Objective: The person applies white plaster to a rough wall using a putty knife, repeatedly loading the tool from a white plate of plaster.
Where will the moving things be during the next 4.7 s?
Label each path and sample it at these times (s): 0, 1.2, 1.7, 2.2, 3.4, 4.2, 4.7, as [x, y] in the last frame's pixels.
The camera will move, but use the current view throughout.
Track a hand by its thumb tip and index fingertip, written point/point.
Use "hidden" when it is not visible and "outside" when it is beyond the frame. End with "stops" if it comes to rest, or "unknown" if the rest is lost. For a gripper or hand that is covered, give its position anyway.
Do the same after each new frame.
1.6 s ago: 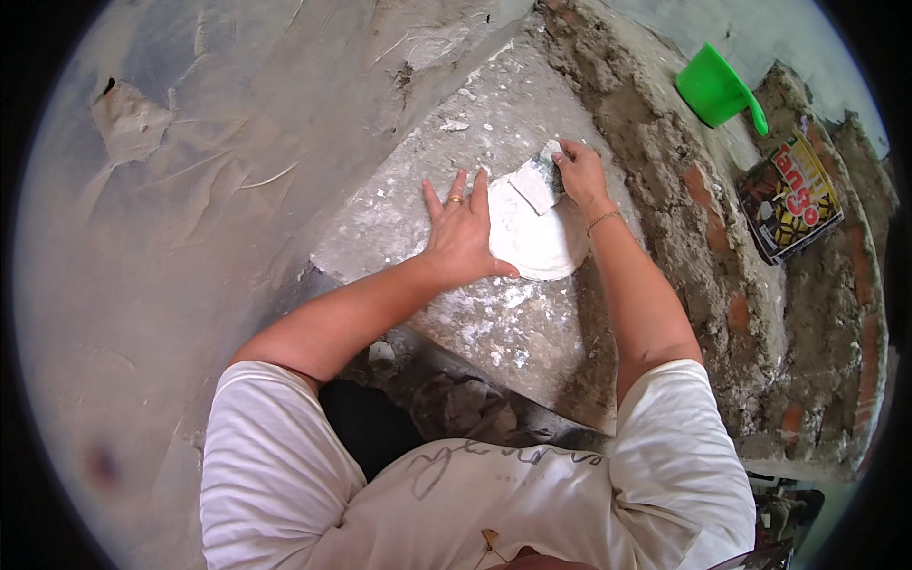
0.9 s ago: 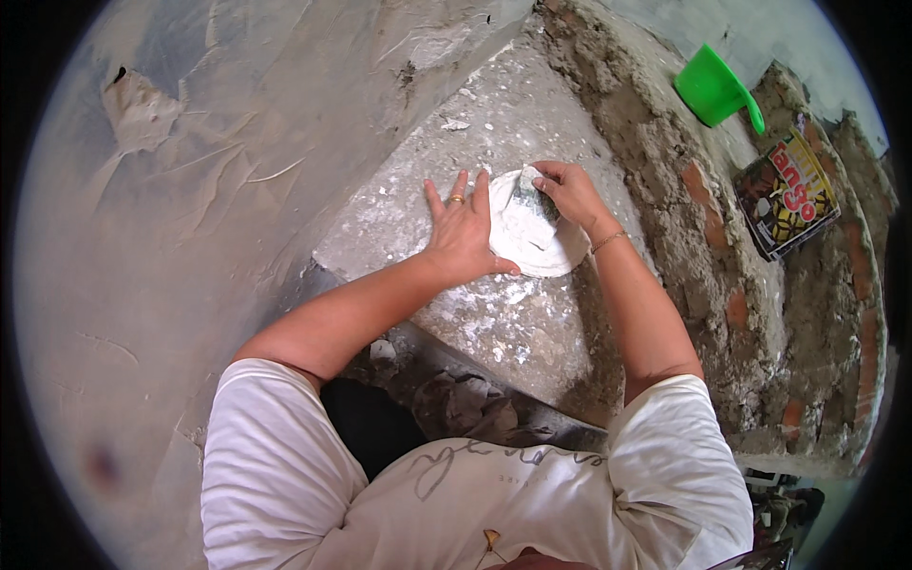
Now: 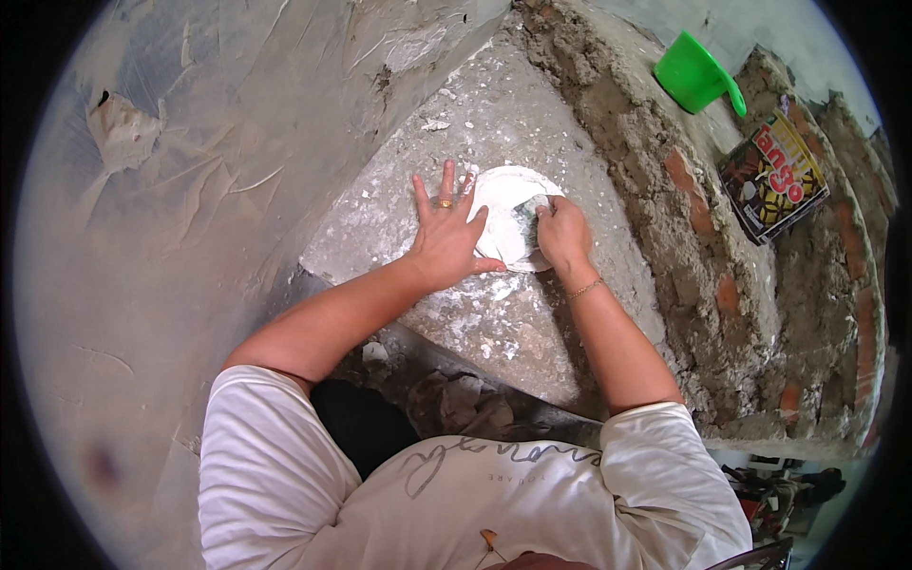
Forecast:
plaster-covered putty knife: [524, 221] [557, 218] [567, 224] [557, 231] [560, 231] [537, 228] [574, 200]
left hand: [498, 267]/[480, 206] [522, 288]/[539, 198] [510, 295]/[531, 220] [510, 271]/[488, 184] [448, 282]/[418, 195] [434, 288]/[407, 206] unknown
right hand: [542, 208]/[549, 202] [581, 207]/[575, 207] [594, 215]/[592, 213] [583, 222]/[583, 223] [580, 222]/[576, 221] [558, 212]/[567, 211] [591, 189]/[583, 187]

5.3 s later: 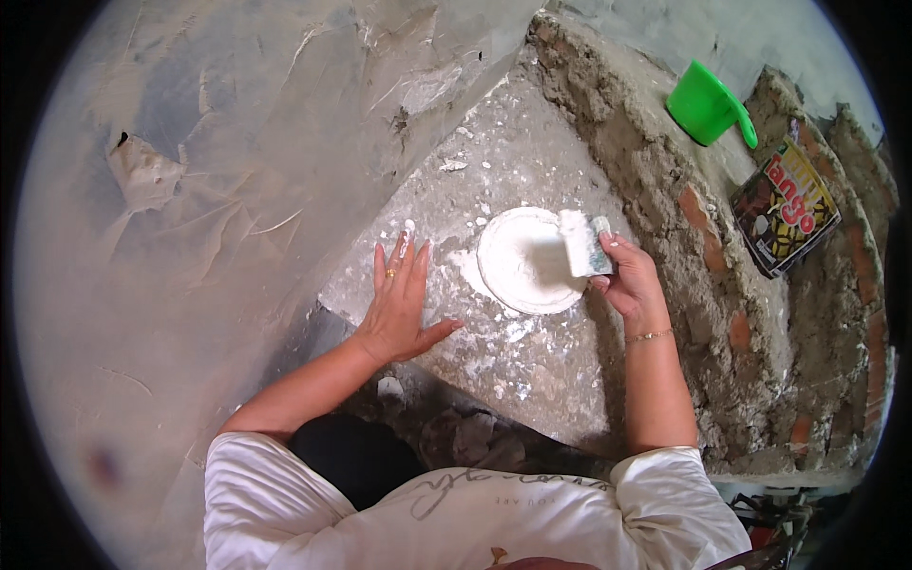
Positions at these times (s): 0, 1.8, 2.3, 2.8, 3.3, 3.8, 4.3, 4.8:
plaster-covered putty knife: [586, 245] [586, 263] [580, 247] [576, 220] [530, 74] [516, 54] [498, 48] [495, 53]
right hand: [601, 234]/[594, 236] [600, 245]/[597, 247] [603, 225]/[597, 226] [596, 213]/[591, 214] [547, 61]/[547, 68] [531, 35]/[535, 42] [507, 33]/[516, 37] [496, 29]/[503, 43]

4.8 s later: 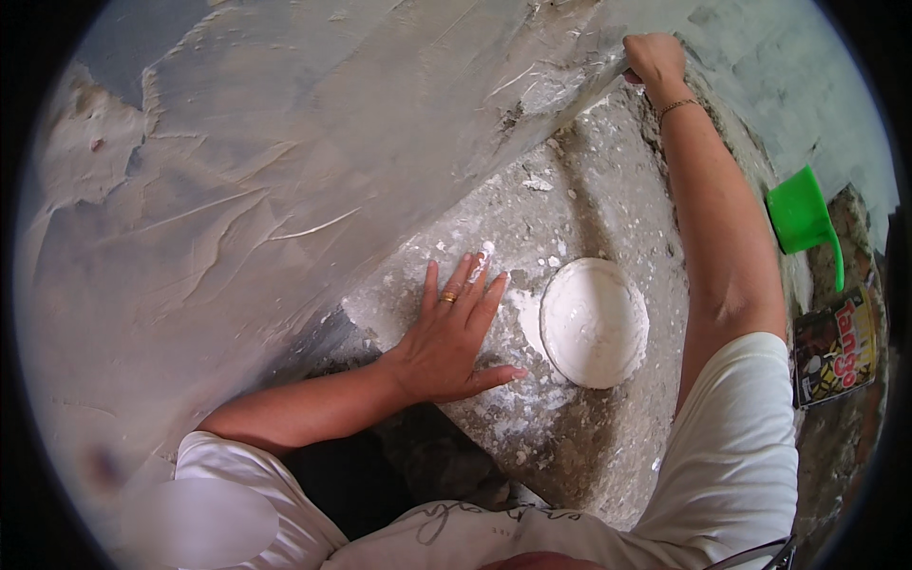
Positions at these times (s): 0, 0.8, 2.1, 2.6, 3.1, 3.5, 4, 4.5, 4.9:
plaster-covered putty knife: [614, 71] [600, 69] [627, 77] [650, 65] [628, 55] [602, 58] [610, 74] [697, 194] [664, 334]
right hand: [625, 47]/[626, 64] [611, 44]/[614, 64] [617, 78]/[628, 82] [648, 54]/[652, 62] [634, 36]/[641, 45] [598, 62]/[609, 65] [600, 76]/[611, 83] [717, 198]/[712, 187] [683, 333]/[684, 329]

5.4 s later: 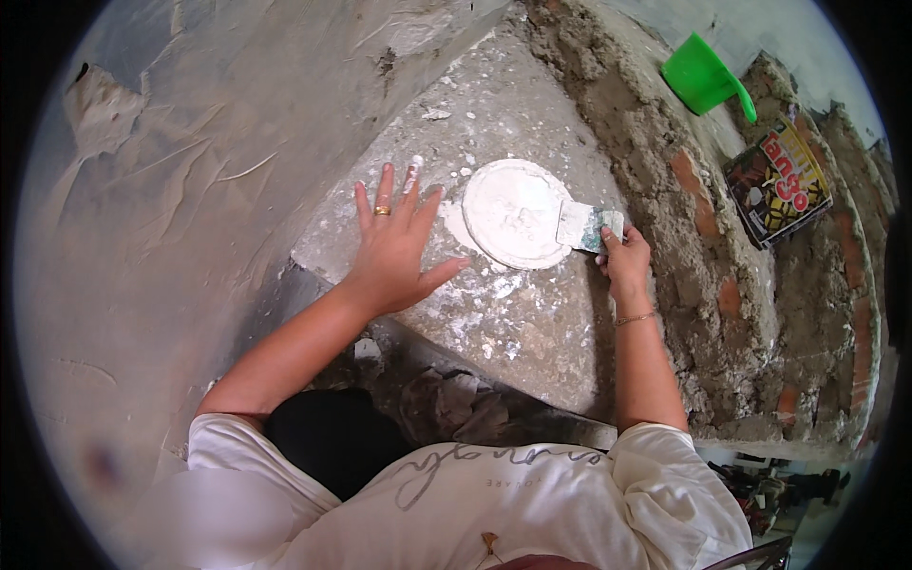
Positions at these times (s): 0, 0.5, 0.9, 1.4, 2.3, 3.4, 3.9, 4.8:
plaster-covered putty knife: [590, 228] [551, 219] [535, 215] [533, 218] [569, 195] [471, 11] [497, 28] [516, 17]
left hand: [455, 260]/[431, 187] [488, 272]/[460, 200] unknown
right hand: [603, 228]/[606, 227] [566, 215]/[574, 213] [553, 210]/[557, 210] [553, 214]/[552, 215] [584, 216]/[581, 200] [466, 28]/[470, 16] [492, 41]/[488, 38] [522, 16]/[520, 17]

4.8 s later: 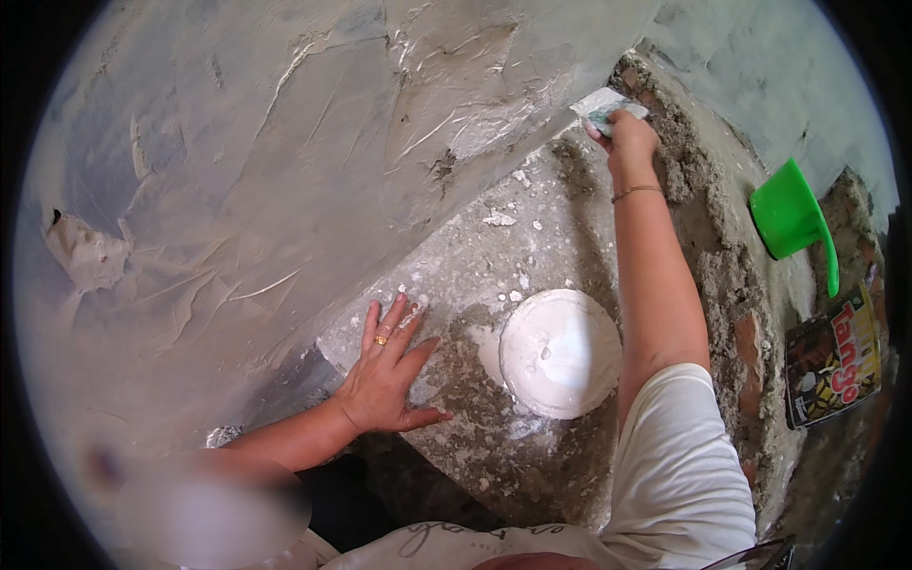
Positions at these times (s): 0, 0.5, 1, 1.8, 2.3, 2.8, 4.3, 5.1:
plaster-covered putty knife: [606, 111] [591, 99] [531, 122] [560, 130] [536, 130] [562, 105] [562, 121] [544, 81]
right hand: [612, 111]/[610, 110] [591, 111]/[587, 107] [529, 145]/[536, 141] [556, 145]/[559, 145] [529, 145]/[535, 147] [552, 125]/[559, 122] [544, 143]/[554, 132] [531, 102]/[543, 98]

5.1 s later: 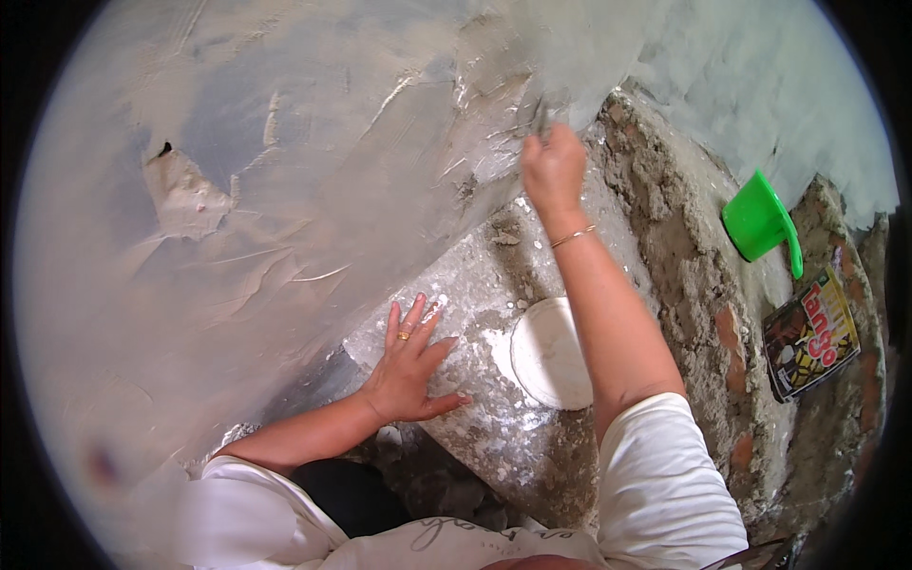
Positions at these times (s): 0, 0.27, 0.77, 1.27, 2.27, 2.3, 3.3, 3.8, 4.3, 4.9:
plaster-covered putty knife: [540, 120] [478, 198] [543, 165] [483, 185] [611, 321] [623, 341] [620, 366] [621, 340] [601, 316] [569, 304]
left hand: [458, 398]/[455, 343] [454, 397]/[448, 343] [461, 399]/[449, 343] [455, 396]/[448, 341] [453, 387]/[444, 333] [452, 386]/[444, 333] [507, 378]/[512, 278] [515, 387]/[524, 288] [521, 387]/[526, 287] [527, 388]/[527, 276]
right hand: [530, 137]/[539, 133] [473, 223]/[481, 192] [542, 170]/[546, 169] [487, 200]/[484, 195] [629, 331]/[617, 318] [637, 344]/[625, 329] [635, 373]/[633, 359] [637, 344]/[644, 326] [617, 319]/[625, 299] [588, 297]/[592, 276]

